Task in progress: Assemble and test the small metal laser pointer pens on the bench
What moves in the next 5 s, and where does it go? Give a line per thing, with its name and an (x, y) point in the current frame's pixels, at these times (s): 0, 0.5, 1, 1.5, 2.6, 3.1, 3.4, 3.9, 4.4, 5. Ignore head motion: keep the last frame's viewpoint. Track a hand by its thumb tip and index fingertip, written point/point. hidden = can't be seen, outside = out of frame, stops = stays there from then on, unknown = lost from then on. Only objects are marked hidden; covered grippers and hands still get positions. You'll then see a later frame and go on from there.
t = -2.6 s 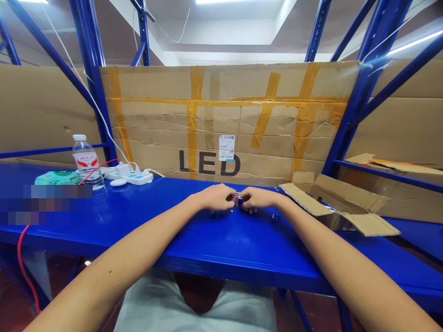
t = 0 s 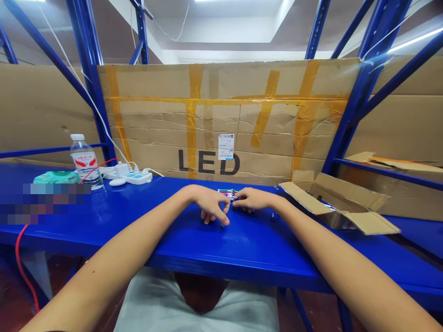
blue metal laser pointer pen: (233, 200) (232, 196) hidden hidden (232, 186) stops
left hand: (227, 227)/(224, 216) (232, 191)/(234, 191) (237, 194)/(241, 194) (233, 194)/(237, 192) (230, 183)/(232, 185) (233, 184)/(236, 184) (233, 185)/(236, 186) (231, 187)/(234, 191) (231, 183)/(233, 189) (236, 188)/(236, 189)
right hand: (232, 206)/(239, 208) (231, 205)/(236, 207) (231, 207)/(233, 207) (233, 193)/(229, 200) (234, 184)/(234, 186) (235, 185)/(235, 191) (233, 186)/(236, 188) (234, 189)/(239, 190) (234, 190)/(240, 191) (235, 188)/(243, 189)

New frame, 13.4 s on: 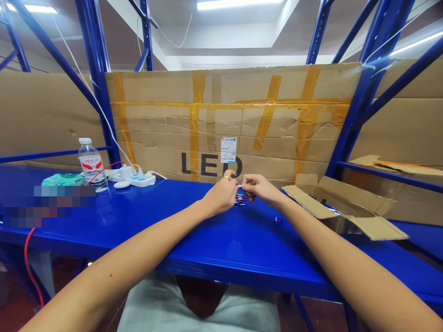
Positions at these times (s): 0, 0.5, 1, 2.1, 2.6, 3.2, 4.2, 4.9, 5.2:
left hand: (237, 186)/(239, 188) (238, 192)/(237, 196) (237, 192)/(237, 193) (238, 196)/(238, 193) (237, 193)/(234, 199) (239, 192)/(240, 189) (236, 193)/(237, 195) stops
right hand: (239, 188)/(246, 188) (240, 193)/(245, 192) (238, 192)/(244, 191) (237, 192)/(243, 194) (241, 194)/(243, 196) (240, 194)/(245, 191) (243, 198)/(245, 194) (238, 193)/(241, 194) (238, 193)/(243, 194)

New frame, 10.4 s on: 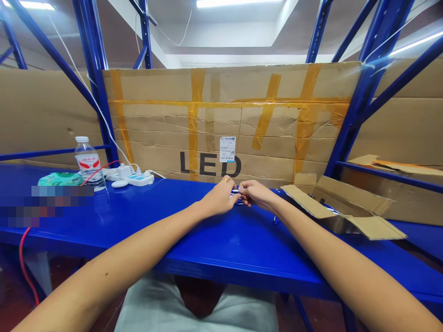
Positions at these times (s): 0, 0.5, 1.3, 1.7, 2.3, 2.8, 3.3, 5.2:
blue metal laser pointer pen: (235, 191) (235, 191) (237, 191) (237, 190) (238, 189) (224, 188) (214, 190) (217, 194)
small open cardboard box: (341, 207) (341, 207) (341, 207) (341, 207) (341, 207) (341, 207) (341, 207) (308, 201)
left hand: (238, 193)/(236, 192) (232, 191)/(231, 194) (230, 191)/(233, 192) (233, 191)/(233, 190) (237, 188)/(236, 191) (227, 179)/(229, 185) (218, 188)/(219, 190) (229, 193)/(228, 199)
right hand: (239, 195)/(242, 193) (237, 195)/(240, 193) (238, 193)/(241, 191) (237, 191)/(241, 193) (238, 188)/(245, 190) (237, 187)/(244, 191) (242, 190)/(248, 195) (298, 204)/(298, 209)

